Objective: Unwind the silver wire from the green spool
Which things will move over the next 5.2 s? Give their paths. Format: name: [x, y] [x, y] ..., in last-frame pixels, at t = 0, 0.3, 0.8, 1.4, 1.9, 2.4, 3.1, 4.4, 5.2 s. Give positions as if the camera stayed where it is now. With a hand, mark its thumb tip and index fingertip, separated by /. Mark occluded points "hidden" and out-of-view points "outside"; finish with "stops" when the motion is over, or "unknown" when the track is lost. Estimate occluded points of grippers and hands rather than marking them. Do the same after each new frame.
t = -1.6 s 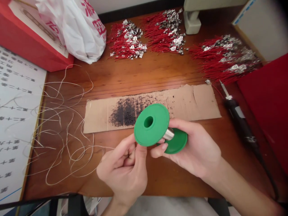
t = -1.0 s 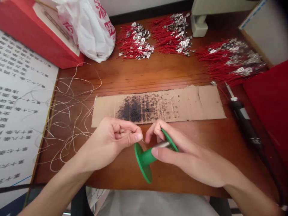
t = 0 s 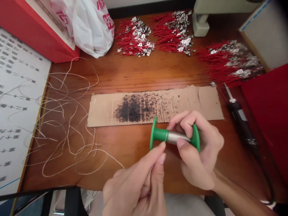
green wire spool: [175, 137] [178, 133] [181, 132] [180, 132] [178, 136] [174, 128] [168, 126] [169, 125] [156, 157]
silver wire: [70, 128] [73, 129] [76, 126] [77, 125] [76, 128] [77, 127] [79, 124] hidden [73, 121]
left hand: [157, 158]/[163, 146] [162, 154]/[168, 140] [163, 153]/[169, 140] [165, 151]/[172, 140] [164, 158]/[169, 148] [165, 149]/[170, 143] [155, 131]/[153, 139] unknown
right hand: [178, 144]/[191, 144] [180, 134]/[193, 137] [184, 131]/[197, 135] [183, 132]/[197, 137] [182, 136]/[195, 141] [182, 123]/[183, 125] [170, 124]/[166, 126] [177, 124]/[178, 127] [148, 163]/[156, 153]

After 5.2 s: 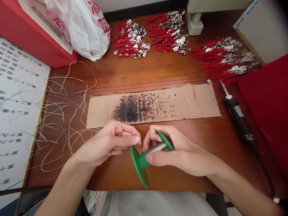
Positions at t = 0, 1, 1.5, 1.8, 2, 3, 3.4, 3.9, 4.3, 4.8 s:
green wire spool: [152, 156] [155, 145] [163, 139] [162, 133] [162, 131] [161, 134] [160, 135] [161, 136] [159, 147] [152, 147]
silver wire: [70, 123] [68, 127] hidden hidden hidden [74, 127] [75, 124] [77, 123] [77, 123] [68, 123]
left hand: [143, 139]/[139, 147] [129, 180]/[125, 157] unknown
right hand: [143, 162]/[153, 152] [153, 154]/[171, 152] [159, 148]/[178, 145] [160, 128]/[173, 131] [160, 128]/[171, 130] [159, 126]/[166, 132] [157, 129]/[165, 134] [164, 128]/[169, 134] [159, 138]/[164, 139] [149, 151]/[158, 146]

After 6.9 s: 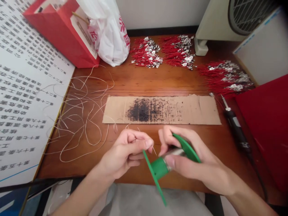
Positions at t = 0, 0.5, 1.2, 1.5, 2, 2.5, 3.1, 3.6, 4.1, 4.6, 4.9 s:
green wire spool: [167, 164] [169, 133] [180, 127] [181, 128] [182, 126] [181, 123] [185, 119] [176, 117] [173, 117] [176, 127] [171, 154]
silver wire: [84, 122] [85, 122] [90, 119] [91, 118] [93, 116] [96, 116] [94, 117] [91, 113] [91, 112] [92, 111] [92, 108]
left hand: [154, 141]/[149, 152] [158, 156]/[156, 167] [163, 164]/[166, 138] [168, 169]/[167, 135] [169, 164]/[169, 136] [158, 158]/[163, 146] [150, 145]/[154, 142] [170, 125]/[171, 124] [169, 128]/[173, 127] [163, 129]/[157, 135] [162, 135]/[157, 140]
right hand: [167, 158]/[179, 152] [167, 139]/[181, 136] [179, 124]/[193, 130] [180, 124]/[194, 131] [178, 121]/[192, 128] [179, 118]/[190, 124] [186, 111]/[193, 120] [177, 109]/[181, 117] [174, 110]/[183, 121] [176, 120]/[180, 125] [170, 158]/[172, 147]

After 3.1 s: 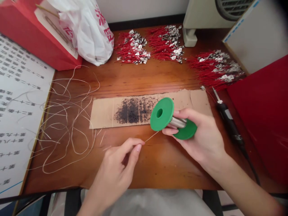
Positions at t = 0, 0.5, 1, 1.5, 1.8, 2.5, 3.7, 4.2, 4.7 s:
green wire spool: [172, 121] [162, 119] [160, 118] [162, 131] [159, 161] [159, 135] [163, 127] [161, 155] [160, 142]
silver wire: [72, 128] [62, 126] [63, 124] [64, 123] [61, 121] [62, 120] [68, 123] stops
left hand: [140, 149]/[145, 145] [157, 128]/[159, 126] [158, 131]/[161, 130] [150, 133]/[146, 139] [148, 140]/[144, 146] [148, 149]/[145, 162] [159, 137]/[155, 138] [152, 142]/[148, 145] [154, 144]/[150, 149]
right hand: [172, 112]/[181, 121] [161, 111]/[169, 118] [159, 112]/[172, 121] [160, 125]/[168, 127] [157, 166]/[160, 152] [156, 141]/[173, 136] [156, 123]/[172, 123] [162, 167]/[172, 145] [159, 148]/[168, 139]

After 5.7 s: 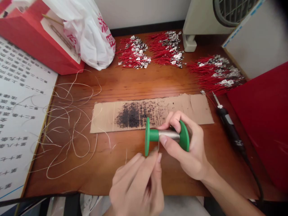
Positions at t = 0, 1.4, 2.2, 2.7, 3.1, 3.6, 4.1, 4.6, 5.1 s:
green wire spool: [166, 136] [157, 155] [158, 134] [158, 132] [159, 131] [159, 132] [156, 141] [155, 138] [155, 137]
silver wire: [73, 130] [75, 128] [78, 132] [83, 131] [83, 131] [81, 130] [75, 130] [74, 131] [74, 132]
left hand: [157, 159]/[157, 151] [151, 149]/[147, 159] [146, 149]/[151, 144] [147, 148]/[151, 139] [150, 156]/[154, 135] [146, 159]/[151, 139] [134, 151]/[137, 147] [133, 152]/[135, 147] [137, 159]/[137, 133]
right hand: [161, 136]/[180, 136] [157, 161]/[163, 151] [158, 127]/[160, 130] [161, 131]/[161, 129] [160, 125]/[163, 126] [161, 128]/[163, 128] [158, 136]/[163, 137] [156, 134]/[160, 135] [156, 132]/[159, 133]

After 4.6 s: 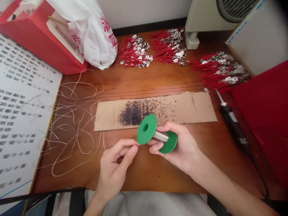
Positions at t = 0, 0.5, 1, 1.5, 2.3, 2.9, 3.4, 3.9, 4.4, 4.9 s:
green wire spool: [157, 135] [157, 134] [155, 133] [155, 139] [155, 138] [159, 132] [149, 169] [151, 143] [155, 140] [158, 136]
silver wire: [78, 128] [78, 128] [76, 129] [74, 128] [76, 128] [75, 128] [73, 128] [67, 130] [68, 133] [70, 134]
stained cardboard strip: [155, 112] [155, 112] [155, 112] [155, 112] [155, 112] [155, 112] [155, 112] [155, 112] [153, 114] [150, 119]
left hand: [135, 149]/[137, 144] [139, 156]/[139, 131] [136, 155]/[134, 131] [131, 158]/[134, 140] [129, 157]/[129, 136] [148, 142]/[149, 143] [139, 141]/[131, 147] [137, 146]/[138, 160] [144, 159]/[146, 167] [149, 158]/[151, 164]
right hand: [158, 131]/[162, 132] [158, 129]/[160, 130] [158, 124]/[158, 130] [153, 133]/[151, 132] [154, 137]/[158, 132] [158, 128]/[165, 128] [149, 185]/[146, 157] [147, 147]/[151, 141] [149, 143]/[158, 139] [153, 135]/[161, 133]

